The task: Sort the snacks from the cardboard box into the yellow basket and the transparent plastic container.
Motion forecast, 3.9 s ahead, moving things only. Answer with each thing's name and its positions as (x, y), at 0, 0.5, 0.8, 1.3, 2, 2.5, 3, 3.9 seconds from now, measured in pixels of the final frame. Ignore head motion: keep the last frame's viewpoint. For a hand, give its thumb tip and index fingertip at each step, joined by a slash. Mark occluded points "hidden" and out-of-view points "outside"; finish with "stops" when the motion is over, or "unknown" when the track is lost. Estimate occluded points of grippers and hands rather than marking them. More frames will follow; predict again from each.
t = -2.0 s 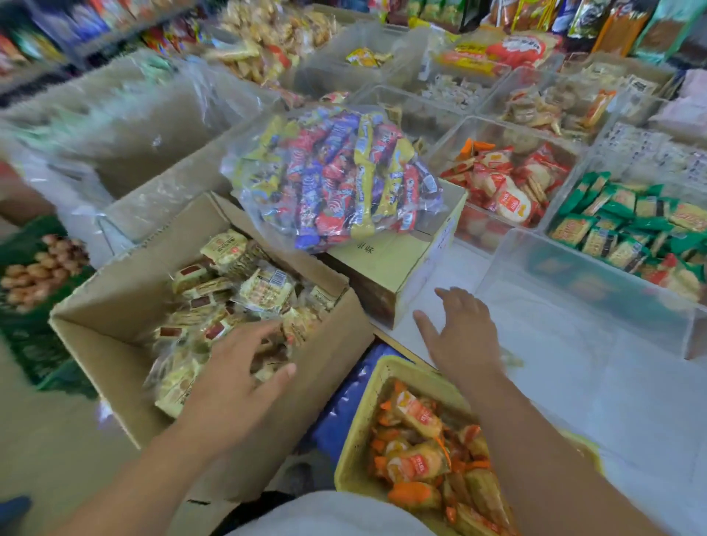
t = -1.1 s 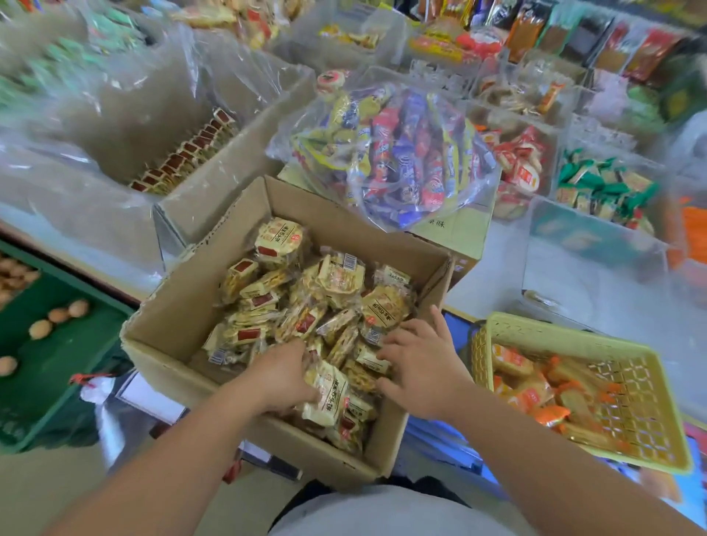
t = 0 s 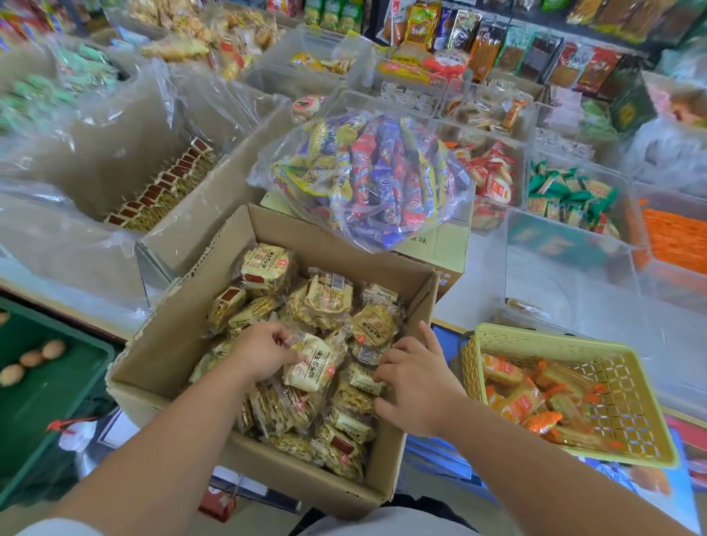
beige wrapped cracker packet: (310, 362) (281, 318) (337, 345) (473, 332) (555, 293) (561, 270) (520, 297) (502, 302)
beige wrapped cracker packet: hidden hidden hidden (471, 370) (587, 316) (527, 308) stops
left hand: (303, 357)/(288, 350) (266, 323)/(252, 326) (323, 356)/(318, 348) (469, 328)/(435, 297) (598, 281)/(532, 273) (527, 311)/(494, 276) (519, 310)/(482, 282) (527, 308)/(485, 283)
right hand: (373, 396)/(374, 380) (369, 398)/(369, 376) (382, 391)/(395, 282) (509, 366)/(500, 308) (565, 312)/(580, 277) (576, 263)/(580, 266) (524, 295)/(525, 290) (509, 304)/(494, 293)

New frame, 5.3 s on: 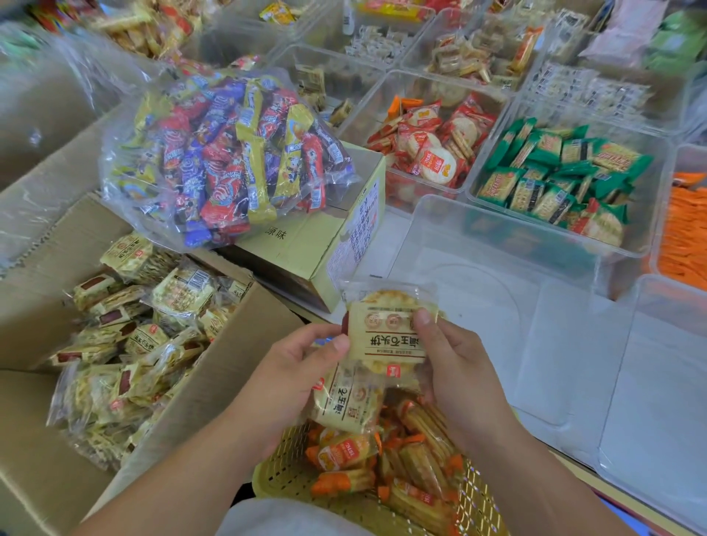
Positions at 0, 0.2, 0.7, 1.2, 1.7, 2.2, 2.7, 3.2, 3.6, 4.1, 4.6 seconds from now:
beige wrapped cracker packet: (387, 329) (376, 354) (351, 346) (447, 274) (419, 298) stops
beige wrapped cracker packet: (345, 400) (345, 405) (335, 399) (338, 370) (334, 360) (335, 329) (446, 274) (427, 280) (423, 285) (430, 284) (422, 280)
left hand: (351, 331)/(355, 332) (352, 337)/(358, 333) (336, 329)/(340, 343) (317, 325)/(337, 334) (311, 321)/(328, 326) (311, 318)/(317, 296) (401, 313)/(377, 265) (406, 341)/(374, 271) (406, 338)/(378, 265) stops
right hand: (419, 308)/(388, 335) (393, 322)/(376, 328) (381, 382)/(352, 343) (464, 284)/(458, 258) (416, 300)/(416, 289) (379, 318)/(379, 283) (440, 286)/(437, 258) (423, 289)/(421, 281) (427, 283)/(424, 279) (441, 278)/(451, 271) (434, 269)/(421, 281)

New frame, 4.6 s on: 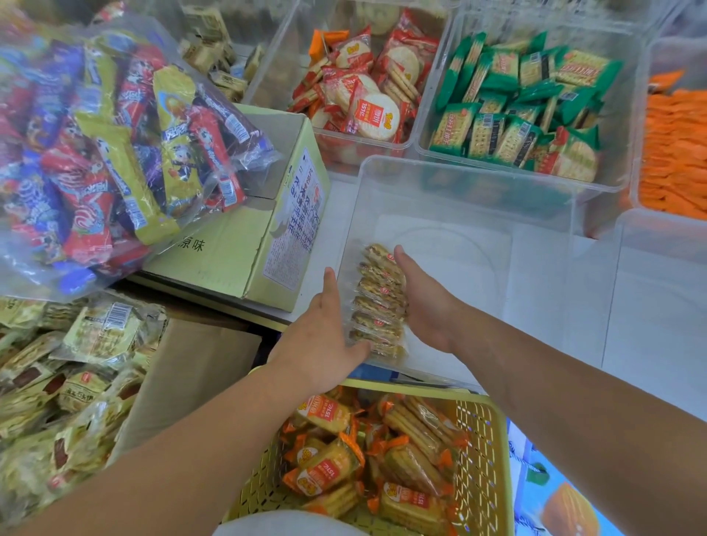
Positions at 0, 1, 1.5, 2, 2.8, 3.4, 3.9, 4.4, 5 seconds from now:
beige wrapped cracker packet: hidden (71, 399) (71, 399) (73, 399) outside outside (105, 469) (299, 335) (419, 216)
left hand: (375, 341)/(331, 261) (25, 499)/outside (34, 460)/(45, 411) (68, 478)/(80, 411) outside outside outside/(103, 414) (285, 378)/(269, 339) (277, 359)/(264, 311)
right hand: (392, 248)/(383, 260) (39, 525)/(63, 444) (43, 507)/(98, 450) (57, 495)/(107, 439) (59, 494)/(112, 443) outside outside/(151, 402) (290, 386)/(307, 311) (435, 210)/(430, 208)

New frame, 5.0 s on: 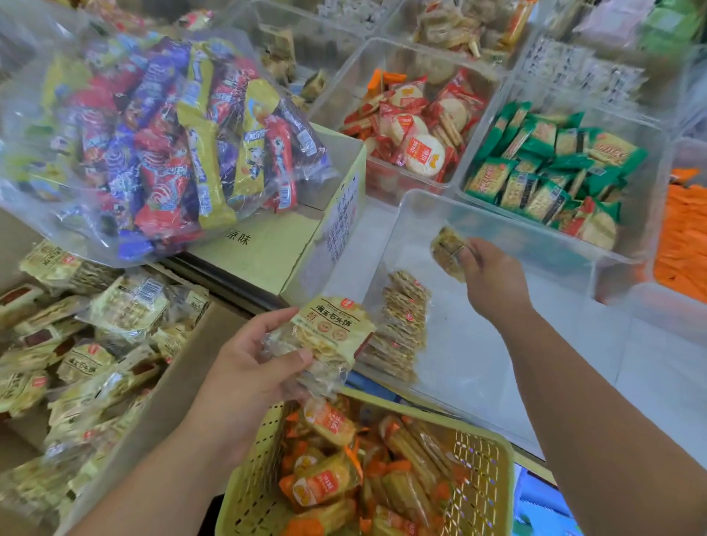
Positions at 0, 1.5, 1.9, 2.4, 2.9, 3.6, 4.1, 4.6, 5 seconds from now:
beige wrapped cracker packet: (451, 252) (409, 283) stops
beige wrapped cracker packet: (330, 329) (344, 350) (363, 331) (448, 232) (403, 264) (413, 267) stops
beige wrapped cracker packet: (315, 362) (322, 394) (324, 373) (311, 360) (303, 357) (325, 373) (443, 228) (419, 244) (410, 253)
beige wrapped cracker packet: hidden (322, 421) (335, 412) (320, 397) (312, 393) (303, 429) (320, 376) (369, 384) (369, 380)
left hand: (314, 359)/(303, 312) (298, 372)/(304, 335) (285, 343)/(310, 340) (275, 355)/(289, 336) (268, 356)/(282, 338) (297, 356)/(305, 336) (297, 339)/(312, 330) (357, 355)/(344, 308) (361, 352)/(338, 310)
right hand: (466, 249)/(459, 246) (386, 364)/(347, 315) (389, 343)/(369, 312) (456, 240)/(456, 232) (396, 263)/(402, 256) (354, 376)/(332, 345) (450, 236)/(453, 221) (416, 245)/(418, 237) (394, 267)/(406, 242)

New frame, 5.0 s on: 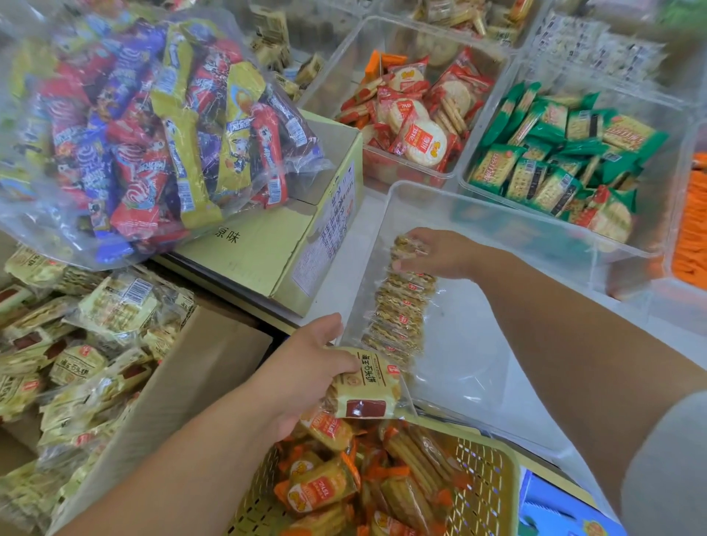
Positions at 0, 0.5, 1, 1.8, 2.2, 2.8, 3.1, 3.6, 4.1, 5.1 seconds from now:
beige wrapped cracker packet: (366, 385) (347, 354) (358, 364) (422, 228) stops
bunch of beige cracker packets: hidden hidden hidden hidden hidden hidden hidden (44, 414) (117, 377) (121, 356)
left hand: (357, 356)/(334, 310) (328, 335)/(331, 296) (343, 316)/(357, 301) (376, 366)/(348, 300) (377, 368)/(352, 300) (375, 371)/(352, 304) (301, 404)/(301, 341) (8, 435)/(8, 383) (100, 427)/(114, 359) (101, 377)/(105, 349)
right hand: (393, 263)/(406, 236) (404, 258)/(416, 225) (383, 379)/(361, 319) (433, 230)/(434, 229) (434, 229)/(435, 227) (421, 233)/(439, 220) (367, 265)/(391, 237) outside/(36, 450) (47, 477)/(85, 441) (54, 470)/(89, 434)

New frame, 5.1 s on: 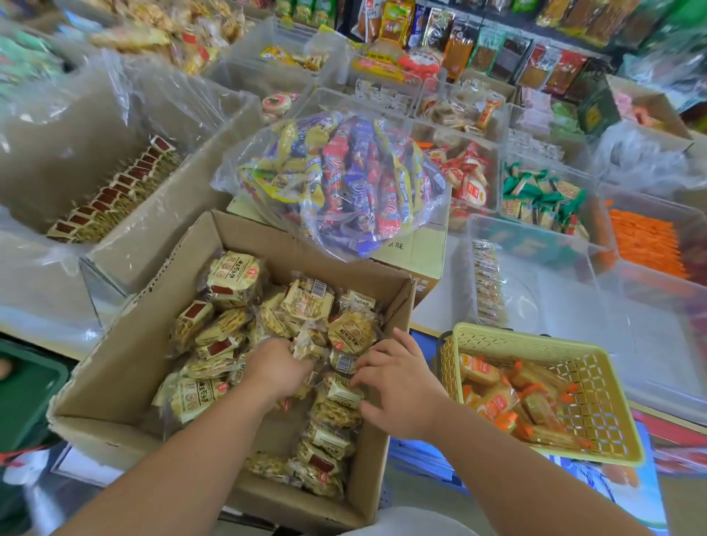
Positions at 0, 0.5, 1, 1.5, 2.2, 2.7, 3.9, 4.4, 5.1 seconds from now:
beige wrapped cracker packet: hidden (353, 378) (501, 359) (552, 284) (548, 278) (546, 241) (484, 242) (483, 241) (473, 242)
bunch of beige cracker packets: (308, 347) (339, 324) (477, 313) (485, 317) (514, 306) (500, 278) (501, 288) (493, 307) (490, 308)
left hand: (310, 359)/(286, 346) (357, 349)/(333, 323) (453, 301)/(462, 294) (475, 295)/(476, 295) (511, 281)/(510, 277) (519, 259)/(507, 245) (522, 265)/(499, 247) (495, 282)/(475, 272) (487, 287)/(482, 281)
right hand: (355, 400)/(348, 385) (377, 351)/(359, 323) (494, 335)/(495, 313) (558, 304)/(580, 288) (561, 293)/(570, 278) (548, 246)/(553, 241) (487, 246)/(490, 240) (491, 232)/(491, 251) (476, 233)/(482, 256)

